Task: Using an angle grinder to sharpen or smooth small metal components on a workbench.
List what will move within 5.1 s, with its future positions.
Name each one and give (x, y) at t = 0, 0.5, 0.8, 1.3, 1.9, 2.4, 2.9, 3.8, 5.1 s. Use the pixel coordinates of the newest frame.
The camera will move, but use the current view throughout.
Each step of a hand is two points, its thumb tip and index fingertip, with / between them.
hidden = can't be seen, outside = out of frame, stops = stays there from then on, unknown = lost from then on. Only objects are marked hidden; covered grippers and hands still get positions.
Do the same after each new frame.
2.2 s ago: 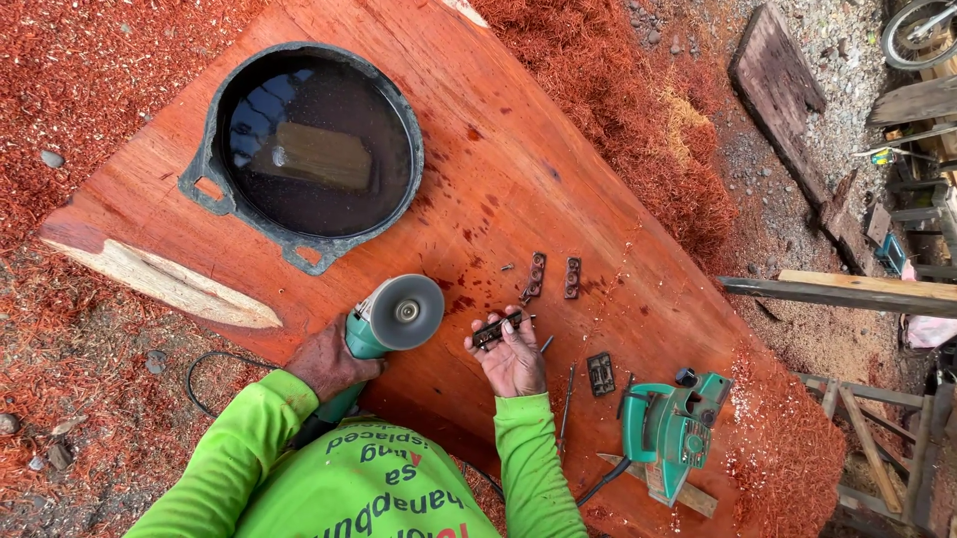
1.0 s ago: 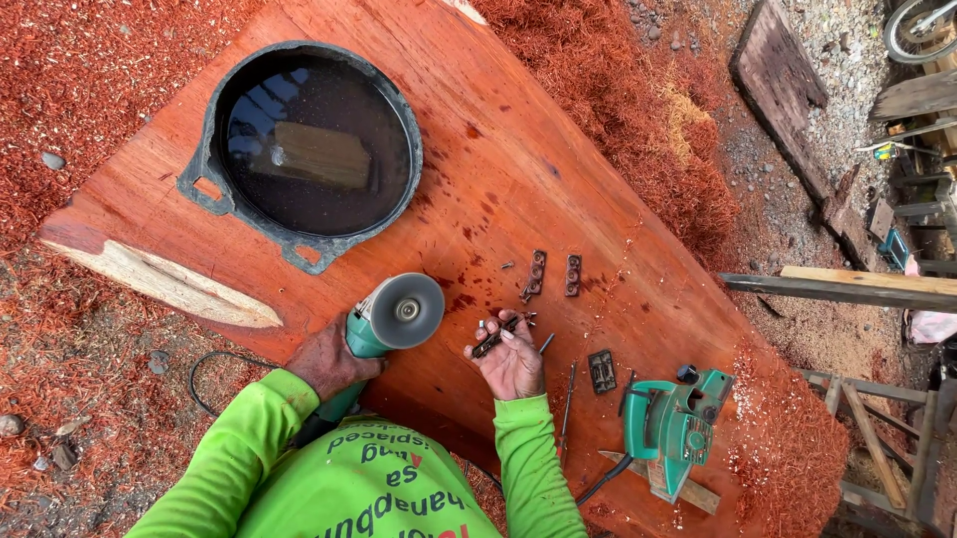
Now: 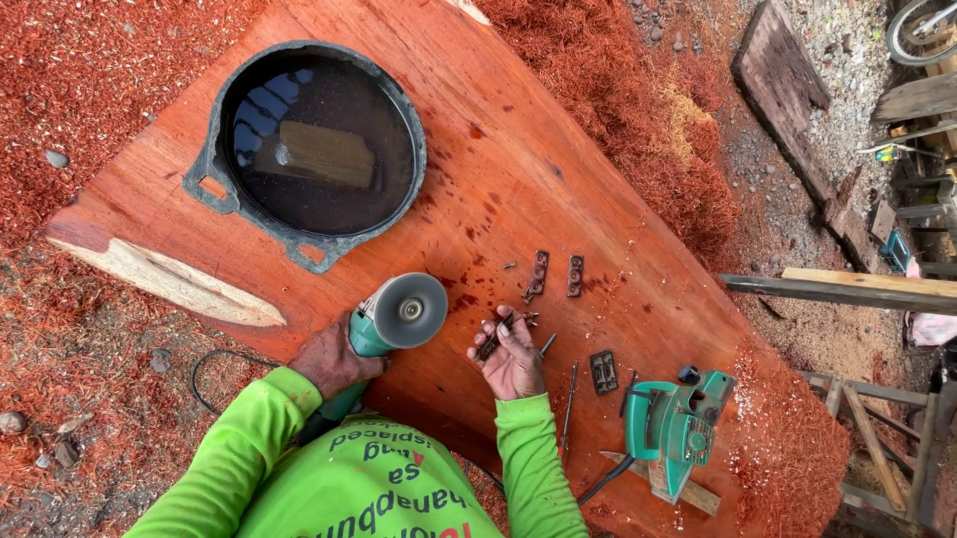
slotted metal planer blade with holder: (496, 336) (499, 335) (514, 333) (520, 338) (517, 334) (517, 331) (516, 334) (495, 335) (443, 351)
right hand: (502, 329)/(502, 309) (503, 327)/(505, 304) (531, 323)/(520, 301) (534, 326)/(523, 297) (530, 327)/(526, 298) (528, 344)/(524, 294) (527, 342)/(522, 296) (502, 326)/(507, 318) (428, 376)/(464, 335)

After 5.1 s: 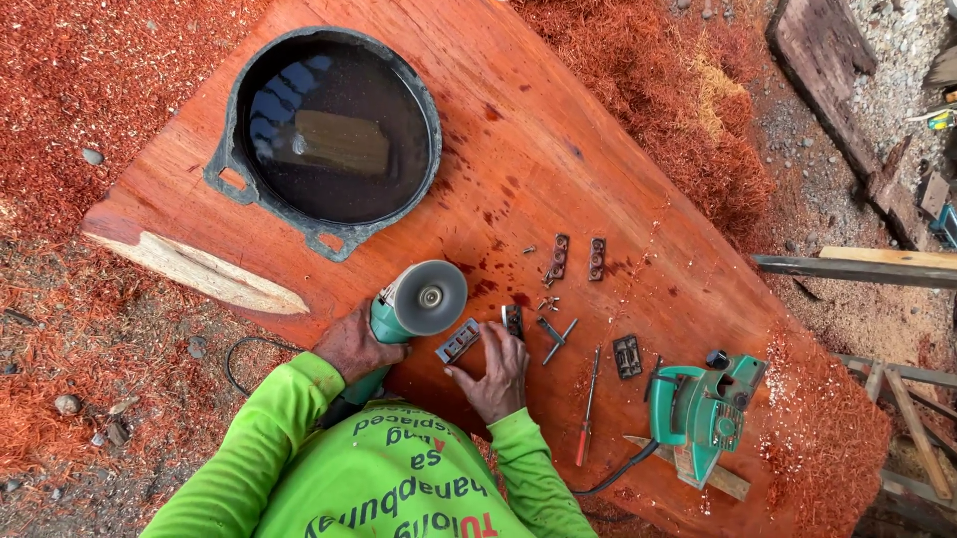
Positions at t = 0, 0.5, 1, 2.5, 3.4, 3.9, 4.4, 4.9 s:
slotted metal planer blade with holder: (458, 341) (461, 338) (454, 335) (440, 321) (441, 318) (445, 316) (448, 313) (454, 310)
right hand: (442, 365)/(478, 324) (443, 364)/(478, 319) (428, 359)/(478, 312) (413, 343)/(464, 305) (413, 342)/(463, 304) (416, 339)/(466, 301) (422, 335)/(470, 300) (427, 329)/(475, 298)

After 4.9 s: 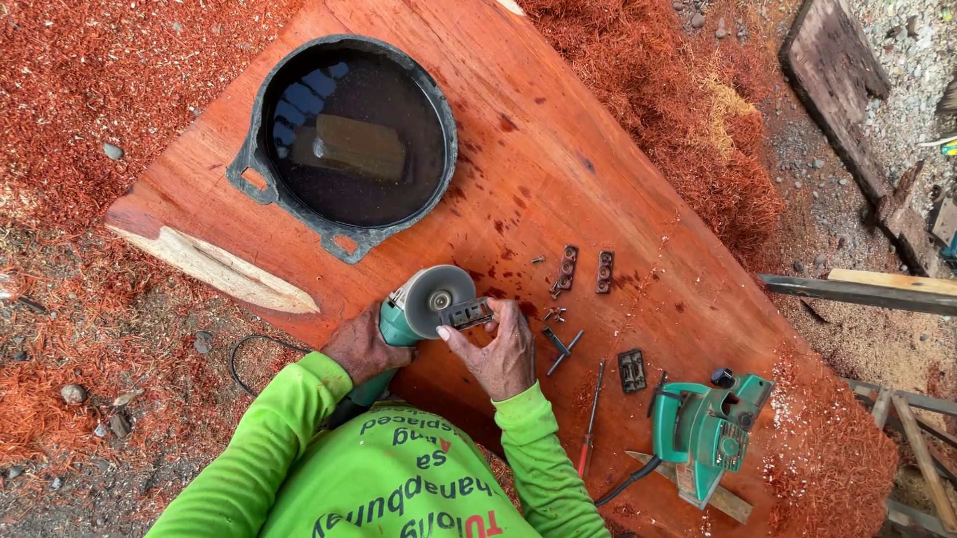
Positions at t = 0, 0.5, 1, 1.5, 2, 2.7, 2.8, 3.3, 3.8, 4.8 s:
right hand: (438, 332)/(486, 303) (449, 325)/(495, 299) (433, 348)/(477, 308) (432, 346)/(476, 306) (435, 342)/(479, 304) (442, 335)/(486, 302) (445, 334)/(487, 301) (456, 331)/(497, 299) (431, 352)/(475, 307) (438, 345)/(483, 305)

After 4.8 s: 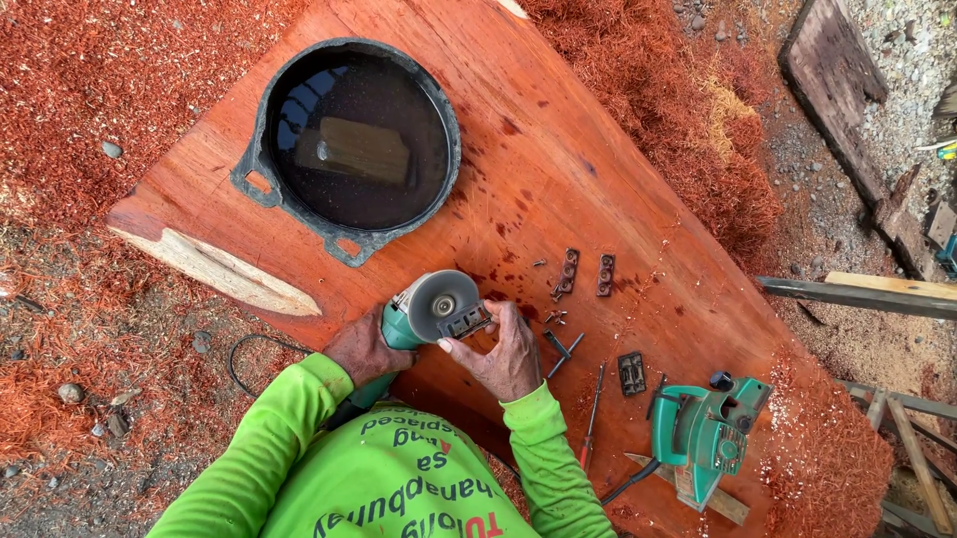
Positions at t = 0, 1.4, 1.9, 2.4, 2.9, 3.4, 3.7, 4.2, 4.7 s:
slotted metal planer blade with holder: (465, 321) (480, 314) (457, 326) (463, 322) (471, 316) (479, 310) (484, 309) (490, 310) (457, 327)
right hand: (440, 346)/(485, 306) (456, 337)/(502, 302) (433, 350)/(479, 306) (437, 346)/(482, 306) (447, 337)/(491, 303) (454, 331)/(498, 301) (462, 326)/(505, 301) (466, 329)/(512, 297) (433, 352)/(479, 307)

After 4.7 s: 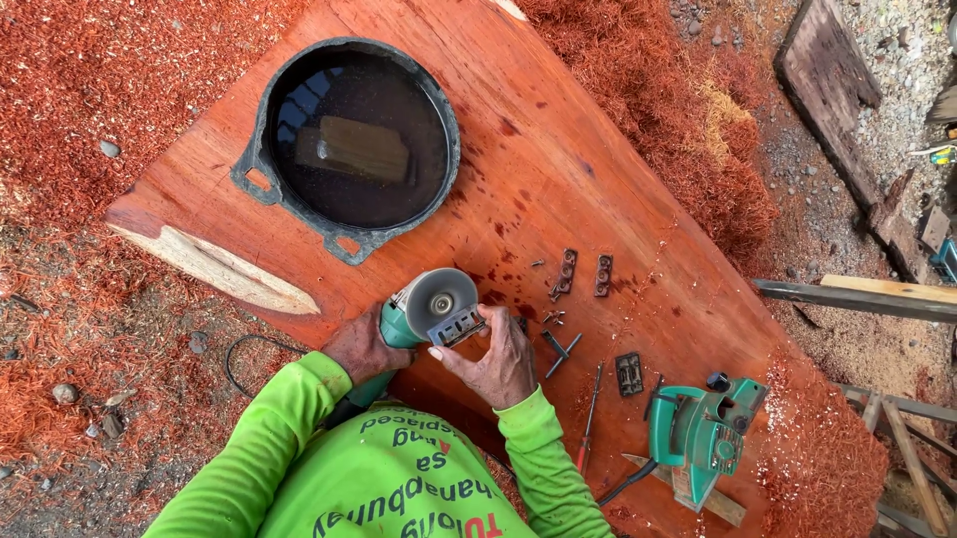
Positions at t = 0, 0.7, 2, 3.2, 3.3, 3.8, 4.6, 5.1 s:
slotted metal planer blade with holder: (456, 327) (461, 323) (487, 307) (463, 325) (464, 325) (475, 317) (568, 334) (559, 335)
right hand: (432, 352)/(478, 308) (435, 347)/(481, 308) (465, 324)/(508, 299) (438, 351)/(481, 308) (440, 350)/(481, 308) (453, 340)/(490, 304) (604, 342)/(541, 325) (597, 342)/(539, 323)

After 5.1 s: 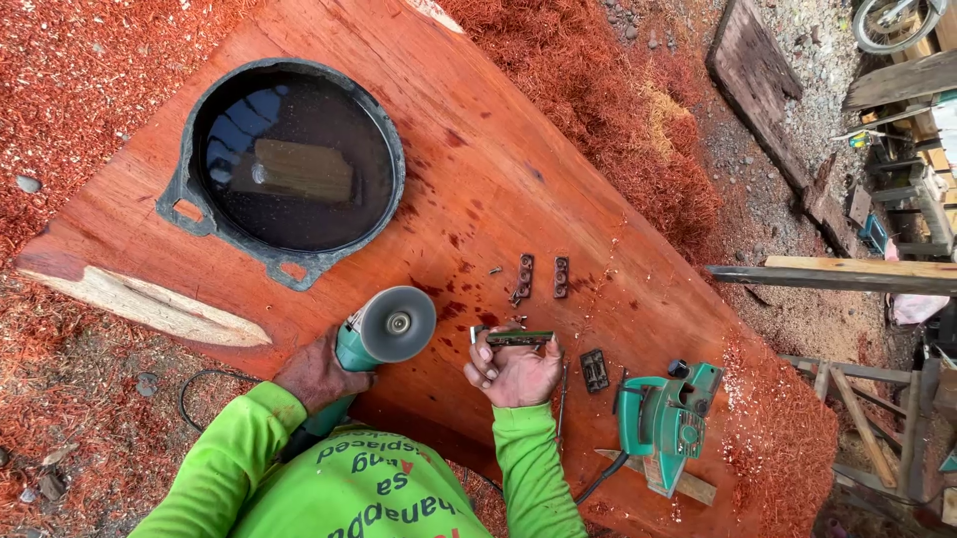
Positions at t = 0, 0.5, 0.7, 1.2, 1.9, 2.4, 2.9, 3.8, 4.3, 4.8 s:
slotted metal planer blade with holder: (519, 338) (512, 339) (512, 340) (505, 338) (494, 341) (420, 347) (410, 341) (410, 337) (411, 337) (419, 333)
right hand: (557, 341)/(499, 328) (549, 340)/(503, 329) (547, 339)/(503, 330) (540, 337)/(493, 329) (524, 364)/(477, 318) (393, 376)/(439, 327) (384, 369)/(434, 323) (385, 364)/(435, 322) (386, 363)/(437, 323) (393, 358)/(442, 321)

